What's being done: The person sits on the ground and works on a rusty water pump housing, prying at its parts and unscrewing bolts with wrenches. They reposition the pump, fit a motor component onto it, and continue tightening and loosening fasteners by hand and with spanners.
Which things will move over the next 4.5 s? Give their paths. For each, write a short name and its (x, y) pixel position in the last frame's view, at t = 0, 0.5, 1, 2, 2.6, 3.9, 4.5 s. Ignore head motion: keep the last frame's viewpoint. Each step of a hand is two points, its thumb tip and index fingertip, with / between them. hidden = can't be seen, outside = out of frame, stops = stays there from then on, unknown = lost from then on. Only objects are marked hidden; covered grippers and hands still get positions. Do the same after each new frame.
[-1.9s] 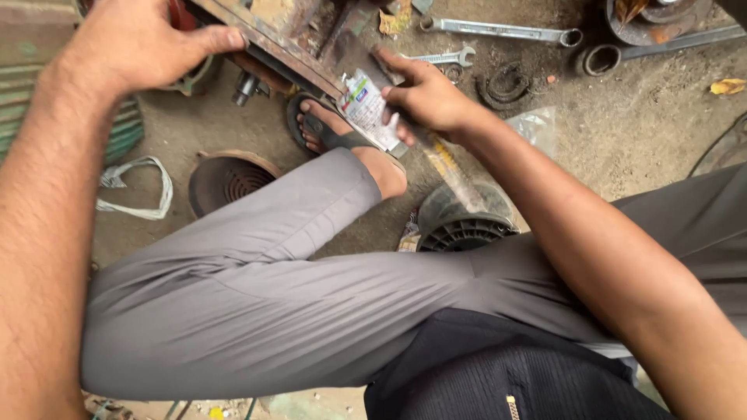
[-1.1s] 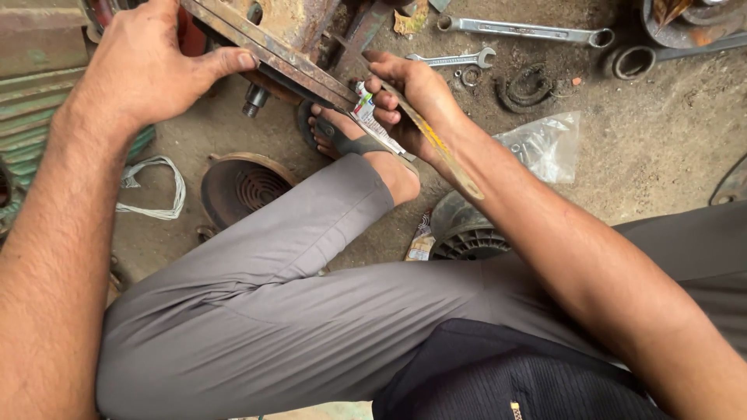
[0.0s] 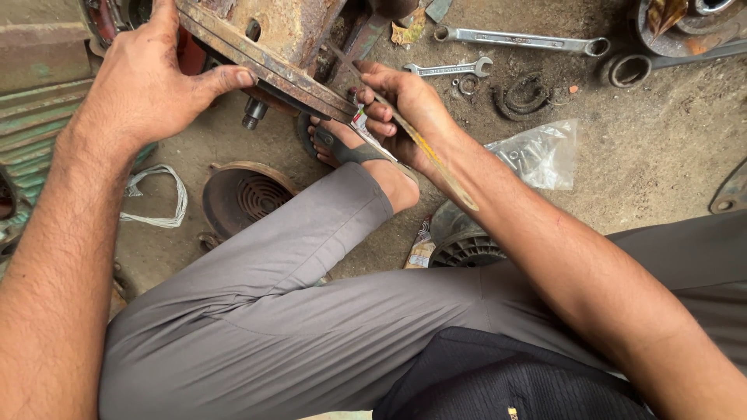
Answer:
rusty pump housing: (292, 42) (288, 89) (259, 140) (275, 89) (272, 92) hidden (255, 87)
hacksaw blade with yellow marking: (404, 125) (378, 149) (342, 164) (361, 104) (357, 108) (371, 122) (340, 98)
left hand: (247, 86)/(195, 7) (247, 129)/(195, 51) (230, 166)/(192, 128) (235, 119)/(205, 68) (235, 121)/(198, 74) unknown
right hand: (369, 79)/(349, 63) (344, 104)/(340, 100) (344, 181)/(332, 132) (368, 128)/(374, 112) (365, 132)/(370, 114) (384, 143)/(380, 124) (358, 119)/(359, 106)

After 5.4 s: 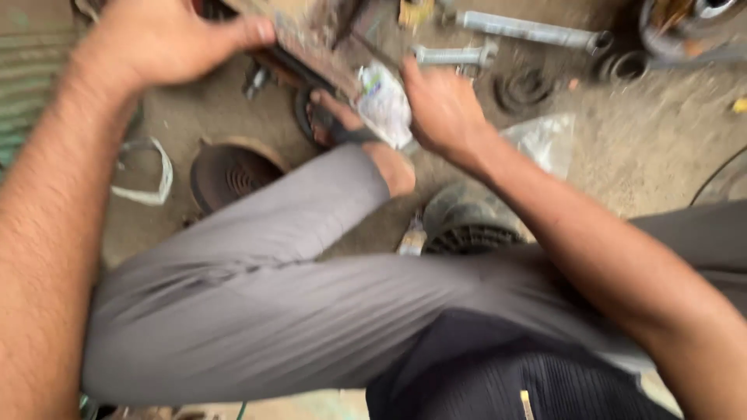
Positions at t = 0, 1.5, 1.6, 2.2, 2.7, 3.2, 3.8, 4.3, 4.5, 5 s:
hacksaw blade with yellow marking: (394, 64) (395, 40) (395, 40) (370, 33) (390, 24) (390, 14) (400, 6) (408, 12) (410, 11) (408, 38)
right hand: (419, 98)/(416, 66) (424, 75)/(418, 52) (424, 76)/(417, 53) (408, 73)/(397, 36) (425, 58)/(412, 28) (423, 43)/(415, 20) (435, 34)/(427, 14) (443, 40)/(438, 26) (462, 43)/(454, 33) (443, 69)/(434, 49)

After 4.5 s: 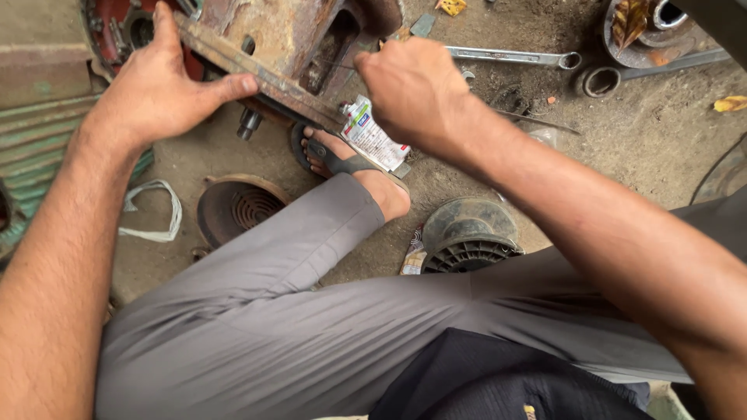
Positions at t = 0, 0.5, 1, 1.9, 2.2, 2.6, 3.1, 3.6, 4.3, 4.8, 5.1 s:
rusty pump housing: (289, 47) (281, 54) (273, 49) (280, 58) (277, 59) (259, 63) (271, 64) (290, 53) (257, 26) outside (276, 6)
hacksaw blade with yellow marking: (353, 69) (349, 101) (328, 64) (335, 70) (311, 59) (313, 70) (314, 82) (397, 99) (415, 43) stops
small dark metal nut: hidden (485, 8) hidden hidden hidden hidden hidden hidden outside (402, 23) (345, 17)
left hand: (246, 93)/(156, 6) (239, 92)/(149, 1) (239, 82)/(174, 13) (245, 83)/(205, 32) (242, 82)/(211, 35) (233, 81)/(209, 41) (242, 86)/(221, 49) (252, 87)/(177, 12) (221, 71)/outside (227, 57)/outside (238, 63)/outside
right hand: (398, 91)/(392, 82) (388, 112)/(379, 96) (373, 96)/(361, 81) (369, 94)/(368, 80) (354, 84)/(353, 72) (342, 91)/(347, 79) (365, 102)/(354, 81) (411, 118)/(404, 98) outside (395, 48)/(398, 39) (341, 38)/(328, 31)

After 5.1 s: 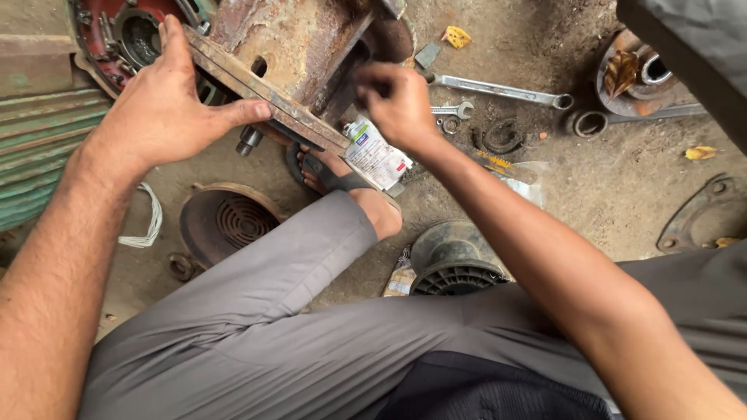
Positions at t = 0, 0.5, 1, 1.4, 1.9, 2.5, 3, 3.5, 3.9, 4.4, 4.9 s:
rusty pump housing: (301, 58) (295, 57) (289, 66) (293, 62) (293, 65) (298, 75) (294, 84) stops
small dark metal nut: (378, 87) (348, 72) hidden hidden hidden hidden hidden hidden hidden hidden hidden
left hand: (259, 116)/(155, 15) (264, 116)/(157, 6) (258, 115)/outside (257, 115)/outside (262, 113)/(182, 4) (264, 114)/(201, 28) (266, 117)/(216, 50) (264, 118)/(222, 61) (263, 118)/(220, 62) (264, 117)/(216, 55) (266, 117)/(208, 55)
right hand: (363, 90)/(350, 80) (344, 73)/(335, 52) (337, 74)/(328, 73) (333, 78)/(326, 71) (331, 72)/(322, 70) (333, 69)/(334, 63) (316, 67)/(313, 76) (323, 70)/(326, 81) (330, 71)/(340, 82) (331, 65)/(331, 64) (332, 68)/(336, 57)

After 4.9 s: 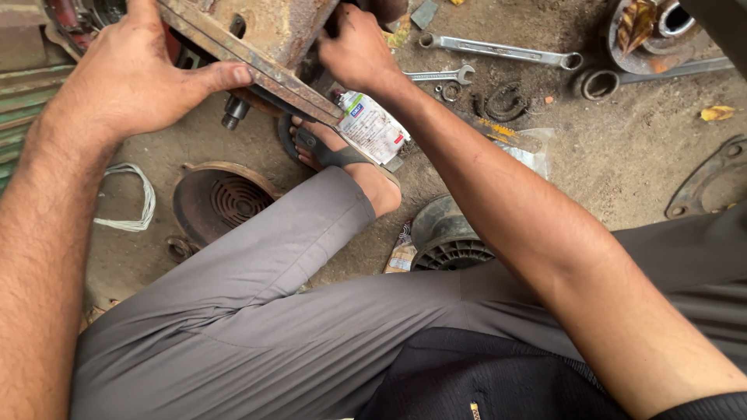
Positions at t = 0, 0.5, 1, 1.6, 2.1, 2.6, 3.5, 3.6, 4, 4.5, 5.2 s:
left hand: (243, 79)/(174, 9) (243, 81)/(180, 9) (241, 79)/(187, 13) (244, 78)/(194, 16) (247, 80)/(197, 18) (247, 77)/(193, 7) (243, 79)/outside (246, 77)/outside (243, 82)/outside (243, 80)/outside (244, 80)/outside
right hand: (318, 26)/(322, 15) (312, 28)/(322, 30) (305, 19)/(313, 35) (303, 18)/(309, 28) (311, 25)/(311, 28) (309, 23)/(312, 21) (320, 20)/(318, 17) (326, 20)/(319, 20) (322, 20)/(314, 27) (323, 31)/(316, 38) (319, 29)/(321, 32)

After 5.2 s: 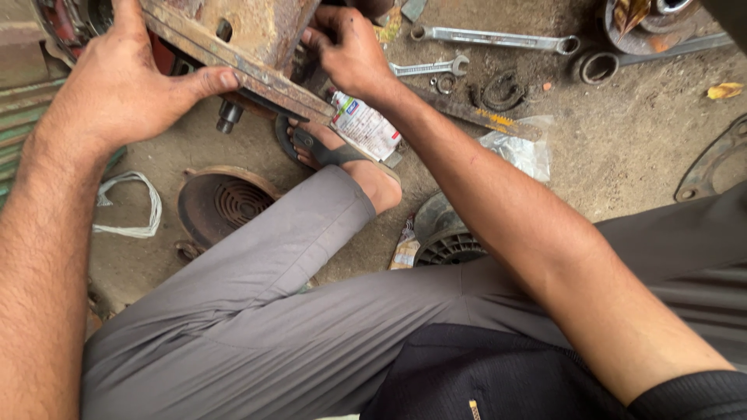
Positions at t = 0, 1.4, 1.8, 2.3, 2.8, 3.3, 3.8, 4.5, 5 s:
rusty pump housing: (265, 41) (267, 42) (276, 25) (278, 7) (267, 22) (249, 50) (265, 45) (278, 11) (274, 21)
long silver ring spanner: (494, 39) (494, 39) (494, 39) (494, 39) (494, 39) (476, 45) (484, 63) (375, 68) (379, 72)
left hand: (230, 87)/outside (230, 90)/outside (232, 83)/outside (238, 75)/outside (241, 84)/outside (220, 101)/outside (228, 110)/(125, 0) (240, 96)/outside (244, 98)/outside
right hand: (305, 32)/(307, 34) (307, 33)/(306, 25) (338, 40)/(330, 28) (330, 33)/(333, 31) (317, 51)/(322, 46) (455, 67)/(461, 46) (494, 86)/(496, 67) (401, 83)/(399, 64) (402, 93)/(394, 69)

